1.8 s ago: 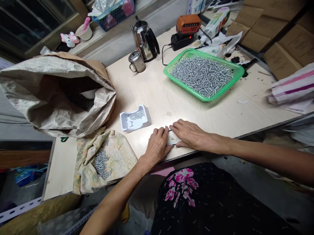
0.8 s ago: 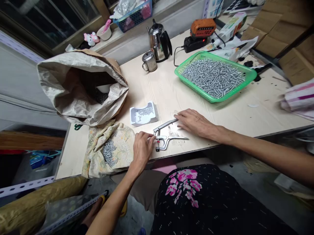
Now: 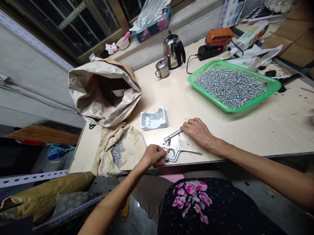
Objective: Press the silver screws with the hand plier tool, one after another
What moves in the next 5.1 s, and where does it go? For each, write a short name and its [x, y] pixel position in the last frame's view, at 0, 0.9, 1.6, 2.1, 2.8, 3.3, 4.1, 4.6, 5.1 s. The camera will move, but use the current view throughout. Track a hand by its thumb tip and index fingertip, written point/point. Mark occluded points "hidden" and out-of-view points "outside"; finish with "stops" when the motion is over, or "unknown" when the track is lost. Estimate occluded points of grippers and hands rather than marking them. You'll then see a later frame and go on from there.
silver hand pliers: [175, 144] [175, 146] [176, 145] [175, 143] [176, 144] [176, 144] [176, 144] [176, 146] [185, 145]
left hand: [164, 153]/[165, 157] [137, 143]/[139, 144] [162, 152]/[164, 152] [168, 152]/[166, 153] [170, 155]/[169, 158] [171, 156]/[168, 161] [171, 156]/[168, 161] [171, 155]/[169, 160] [184, 155]/[184, 138]
right hand: [186, 128]/[185, 132] [187, 129]/[185, 132] [186, 142]/[186, 141] [191, 148]/[186, 151] [190, 148]/[189, 152] [190, 148]/[189, 153] [188, 152]/[184, 138] [189, 152]/[184, 132] [190, 151]/[190, 142]

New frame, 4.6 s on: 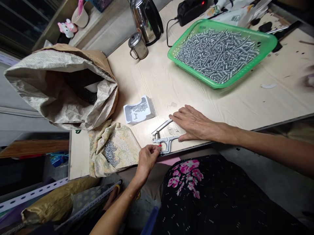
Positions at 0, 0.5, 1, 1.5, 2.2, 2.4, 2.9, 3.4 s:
silver hand pliers: [165, 136] [173, 133] [175, 135] [174, 133] [163, 137] stops
left hand: [161, 146]/[160, 151] [174, 143]/[171, 126] [175, 139]/[175, 132] [174, 141]/[176, 131] [160, 145]/[157, 144] [156, 146]/[154, 149] [117, 126]/[117, 124] [115, 150]/[118, 152]
right hand: [178, 139]/[171, 120] [179, 138]/[178, 129] [181, 136]/[182, 135] [180, 137]/[180, 128] [175, 138]/[175, 133] [175, 143]/[177, 143] stops

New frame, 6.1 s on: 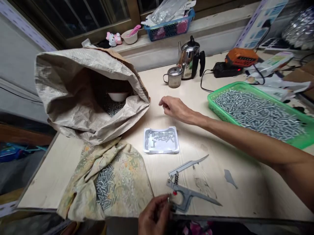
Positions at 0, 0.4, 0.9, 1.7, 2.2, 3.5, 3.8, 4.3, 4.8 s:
silver hand pliers: [186, 185] [186, 185] [184, 181] [188, 178] [187, 180] [201, 181] [201, 180] [198, 180] [180, 173]
small silver screw: [169, 200] [168, 201] [173, 198] [180, 200] [183, 203] hidden hidden hidden hidden
left hand: [171, 202]/[169, 197] [170, 203]/[167, 197] [175, 197]/[171, 194] [189, 202]/[177, 200] [192, 206]/[179, 205] [205, 198]/[206, 170] [207, 192]/[204, 180] [205, 187]/[199, 185] [210, 200]/[210, 189]
right hand: [166, 107]/[159, 105] [182, 158]/[179, 155] [203, 197]/[203, 201] [211, 194]/[209, 203] [203, 200]/[198, 178] [216, 200]/[210, 174] [212, 188]/[211, 183] [208, 182]/[212, 186] [216, 178]/[207, 167]

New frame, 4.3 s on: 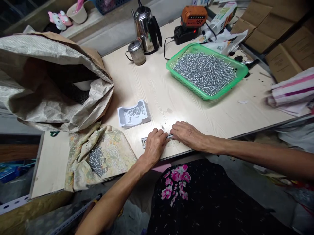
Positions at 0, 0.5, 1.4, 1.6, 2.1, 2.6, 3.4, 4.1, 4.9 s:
silver hand pliers: [168, 137] [152, 137] [155, 138] [155, 138] [154, 141] [154, 141] [157, 137] stops
left hand: [169, 138]/[166, 140] [172, 146]/[172, 138] [146, 149]/[146, 154] [134, 143]/[135, 145] [99, 153]/[102, 155] [102, 157]/[103, 158] [150, 149]/[150, 151] [151, 147]/[149, 151] [154, 147]/[150, 151]
right hand: [171, 135]/[175, 137] [174, 130]/[171, 125] [167, 144]/[168, 148] [167, 144]/[169, 148] [166, 146]/[168, 149] [167, 146]/[169, 148] [172, 142]/[171, 147] [174, 139]/[172, 146] [172, 142]/[161, 118]

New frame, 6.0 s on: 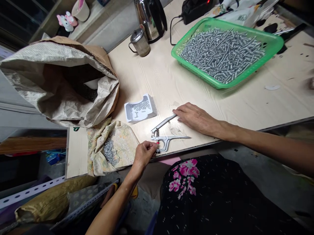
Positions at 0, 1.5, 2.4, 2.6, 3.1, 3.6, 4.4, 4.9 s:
silver hand pliers: [164, 133] [177, 130] [164, 132] [163, 131] [166, 130] [166, 131] [162, 132] [162, 132]
left hand: [160, 145]/[157, 147] [178, 137]/[176, 126] [159, 142]/[153, 147] [158, 143]/[155, 147] [110, 124]/[111, 120] [114, 138]/[115, 138] [124, 148]/[126, 148] [124, 152]/[128, 149]
right hand: [179, 119]/[173, 115] [181, 133]/[182, 127] [178, 139]/[177, 131] [177, 135]/[179, 136] [179, 134]/[182, 134] [179, 135]/[182, 135] [147, 144]/[143, 140] [123, 149]/[124, 150]

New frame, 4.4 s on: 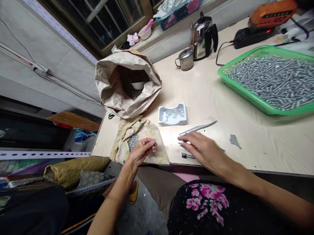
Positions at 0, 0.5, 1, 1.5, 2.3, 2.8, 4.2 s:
small silver screw: [155, 141] [150, 145] [141, 146] [176, 149] [186, 149] [186, 148] [186, 153]
left hand: [156, 142]/[154, 143] [150, 147]/[153, 146] [144, 144]/[142, 144] [180, 149]/[176, 150] [192, 149]/[185, 152] [190, 148]/[183, 151] [190, 153]/[184, 155]
right hand: [182, 144]/[176, 140] [151, 144]/[151, 145] [144, 140]/[142, 141] [208, 147]/[205, 146] [214, 146]/[211, 151] [215, 147]/[211, 151] [214, 145]/[208, 148]

